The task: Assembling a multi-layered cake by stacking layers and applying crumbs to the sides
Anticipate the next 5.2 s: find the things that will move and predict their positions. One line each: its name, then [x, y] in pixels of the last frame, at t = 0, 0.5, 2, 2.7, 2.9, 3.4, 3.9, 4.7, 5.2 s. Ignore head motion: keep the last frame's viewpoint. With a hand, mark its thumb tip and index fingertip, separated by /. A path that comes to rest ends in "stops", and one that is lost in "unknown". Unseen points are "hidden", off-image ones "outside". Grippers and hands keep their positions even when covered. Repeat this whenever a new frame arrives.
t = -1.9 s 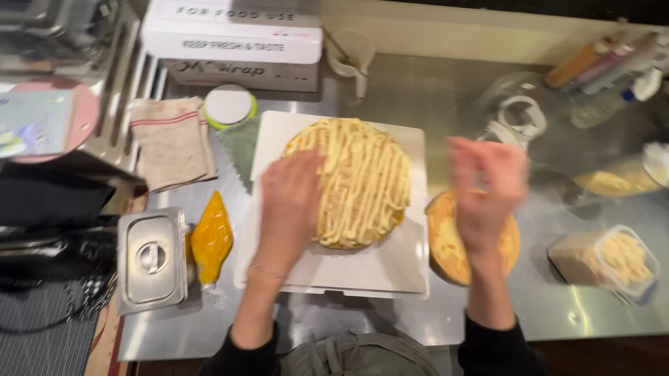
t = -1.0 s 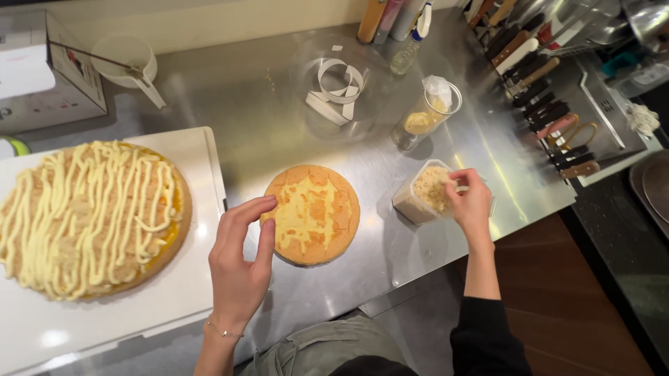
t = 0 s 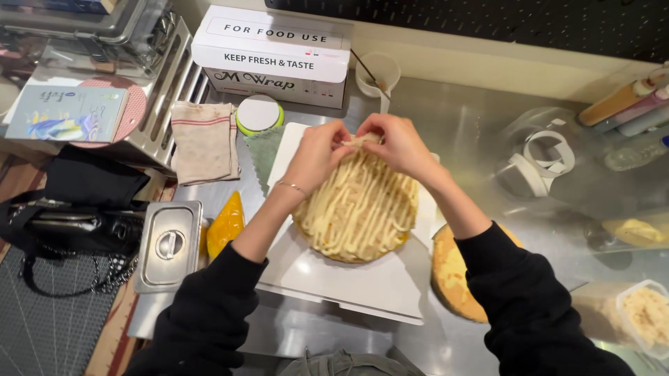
cake topped with piped cream: [356, 201] [356, 201] [356, 201] [356, 201] [356, 201] [356, 201] [356, 201] [337, 193] [344, 191]
clump of pale crumbs: [362, 140] [382, 128] [434, 165] [304, 175] hidden hidden hidden hidden hidden
left hand: [355, 149]/[349, 142] [364, 150]/[359, 147] [373, 139]/[379, 133] [266, 187]/[275, 177] [281, 190]/[293, 178] [295, 188]/[300, 181] [238, 226]/[242, 215] [268, 270]/[266, 257] [277, 258]/[268, 244]
right hand: [363, 149]/[360, 136] [377, 136]/[382, 125] [424, 169]/[430, 157] [299, 182]/[303, 174] [304, 174]/[309, 168] [432, 168]/[425, 162] outside outside [328, 242]/[334, 239]

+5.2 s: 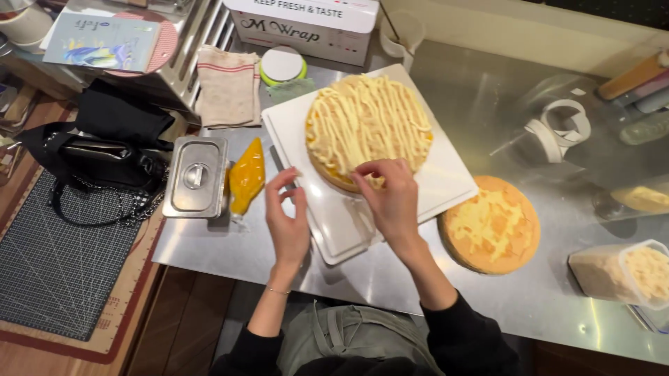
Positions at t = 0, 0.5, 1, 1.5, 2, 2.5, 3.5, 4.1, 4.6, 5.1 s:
white square cake board: [368, 163] [368, 163] [368, 163] [368, 163] [368, 163] [343, 153] [374, 164] [367, 171] stops
cake topped with piped cream: [369, 133] [369, 133] [369, 133] [369, 133] [369, 133] [350, 135] [378, 142] stops
round sponge cake layer: [490, 225] [490, 225] [490, 225] [490, 225] [490, 225] [490, 225] [490, 225] [490, 225] [501, 228] [556, 246]
left hand: [301, 187]/[293, 173] [307, 176]/[313, 160] [337, 182]/[338, 172] [340, 184]/[339, 172] [298, 142]/[302, 136] [280, 167]/[274, 150] [359, 254]/[344, 235] [469, 260]/[458, 243] [522, 231]/[492, 204] [512, 209]/[543, 215]
right hand: [351, 176]/[358, 171] [344, 173]/[346, 175] [352, 187]/[346, 177] [352, 191]/[349, 185] [376, 199]/[370, 183] [651, 321]/[650, 316] [548, 253]/[540, 247] [537, 232]/[523, 236] [559, 225]/[529, 222] [590, 275]/[592, 228]

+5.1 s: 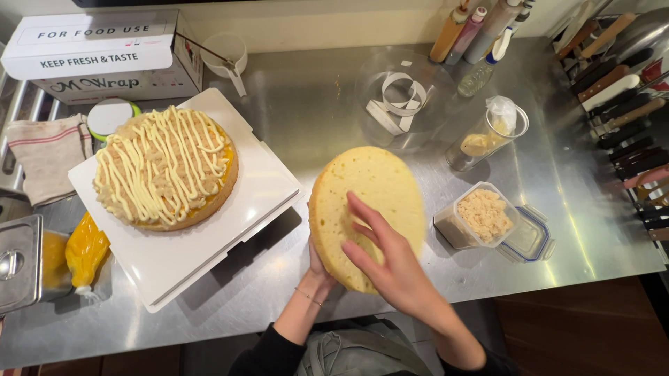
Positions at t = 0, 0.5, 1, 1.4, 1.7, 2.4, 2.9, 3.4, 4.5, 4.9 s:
white square cake board: [185, 194] [185, 194] [185, 194] [185, 194] [185, 194] [185, 194] [185, 194] [185, 194] [204, 195] [201, 202]
cake topped with piped cream: [166, 168] [166, 168] [166, 168] [166, 168] [166, 168] [166, 168] [166, 168] [166, 168] [215, 225] [223, 226]
round sponge cake layer: [368, 217] [325, 187] [131, 123] [163, 156] [170, 156] [155, 157] [157, 157] [158, 157] [178, 159] [176, 162]
left hand: [322, 195]/[361, 190] [205, 162]/[259, 151] [41, 118]/[65, 124] [101, 154]/[93, 154] [117, 159]/[108, 161] [141, 132]/[132, 104] [161, 144]/[147, 112] [169, 158]/[155, 120] [134, 129]/[129, 108] [158, 136]/[167, 112]
right hand: [345, 245]/[349, 197] [392, 180]/[379, 175] [196, 88]/[205, 93] [204, 120]/[223, 111] [208, 127]/[225, 115] [210, 118]/[203, 103] [191, 154]/[188, 120] [181, 171]/[189, 130] [182, 136]/[193, 107] [167, 136]/[173, 107]

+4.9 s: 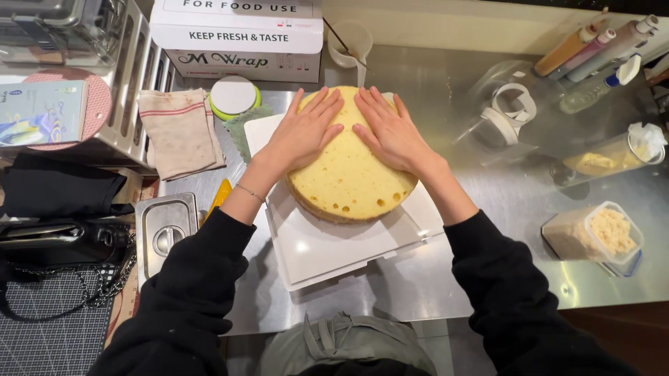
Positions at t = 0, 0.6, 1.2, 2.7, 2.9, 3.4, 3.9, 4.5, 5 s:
white square cake board: [343, 193] [339, 192] [339, 192] [339, 192] [339, 192] [339, 192] [327, 190] [310, 189] [332, 170]
cake topped with piped cream: [347, 217] [331, 197] stops
round sponge cake layer: [350, 155] [350, 156] [356, 152] [356, 152] [356, 152] [356, 152] [324, 156] [305, 171] [339, 159]
clump of pale crumbs: hidden hidden hidden hidden hidden hidden hidden [555, 180] [368, 65]
left hand: [344, 128]/[344, 103] [335, 223]/[284, 154] [283, 222]/[243, 177] [519, 162]/[548, 182] [531, 174]/[559, 193] [377, 262]/[364, 244] [328, 285]/[316, 255] [370, 289]/[370, 261] [258, 204]/[278, 222]
right hand: [354, 128]/[354, 99] [377, 218]/[411, 179] [544, 238]/[560, 225] [540, 194]/[560, 169] [553, 196]/[559, 188] [516, 174]/[519, 176] [531, 185]/[533, 169] [548, 174]/[554, 171] [369, 67]/[363, 64]

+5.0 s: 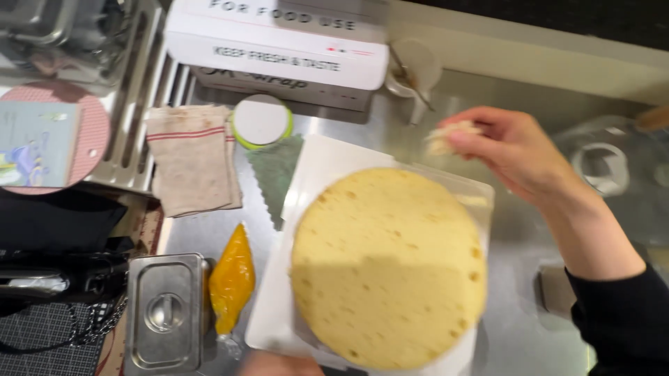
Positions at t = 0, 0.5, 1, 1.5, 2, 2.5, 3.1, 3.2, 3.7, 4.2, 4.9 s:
cake topped with piped cream: [362, 253] [362, 253] [362, 253] [362, 253] [362, 253] [362, 253] [362, 253] [362, 253] [335, 327] hidden hidden
round sponge cake layer: [389, 268] [389, 268] [389, 268] [389, 268] [389, 268] [389, 268] [389, 268] [389, 268] [379, 267] [374, 272] [381, 282]
clump of pale crumbs: [450, 137] [324, 190] [320, 192] [322, 192] hidden hidden hidden hidden hidden hidden hidden
left hand: [285, 351]/[306, 359] [269, 231]/[283, 209] [284, 203]/[309, 191] [283, 202]/[316, 186] [278, 223]/[319, 195] [291, 226]/[293, 210] [306, 212]/[302, 206] [314, 206]/[311, 201] [293, 218]/[310, 204] [273, 246]/[318, 197] [252, 311]/[283, 223]
right hand: [451, 142]/[442, 131] [318, 201]/[317, 203] [331, 199]/[335, 202] [343, 199]/[342, 198] [326, 170]/[328, 194] [319, 213]/[317, 209] [324, 198]/[333, 203] [325, 197]/[333, 205] [318, 193]/[326, 211] [402, 162]/[372, 166] [491, 245]/[457, 202]

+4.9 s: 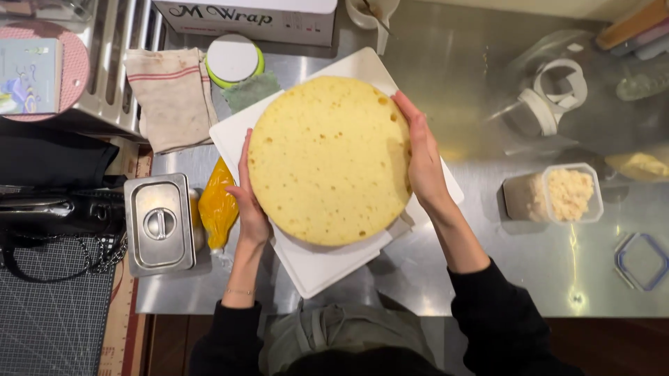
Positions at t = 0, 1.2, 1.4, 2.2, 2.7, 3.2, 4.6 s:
clump of pale crumbs: hidden hidden hidden [593, 192] [600, 132] [264, 78] [262, 104]
left hand: [220, 186]/[249, 129] [200, 169]/[210, 128] [202, 164]/[212, 135] [209, 170]/[206, 144] [201, 159]/[212, 133] [211, 125]/[237, 110] [178, 115]/[247, 98]
right hand: [421, 119]/[399, 96] [564, 180]/[573, 176] [541, 176]/[561, 171] [579, 190]/[594, 191] [606, 130]/[600, 128] [255, 92]/[252, 88] [293, 109]/[290, 115]

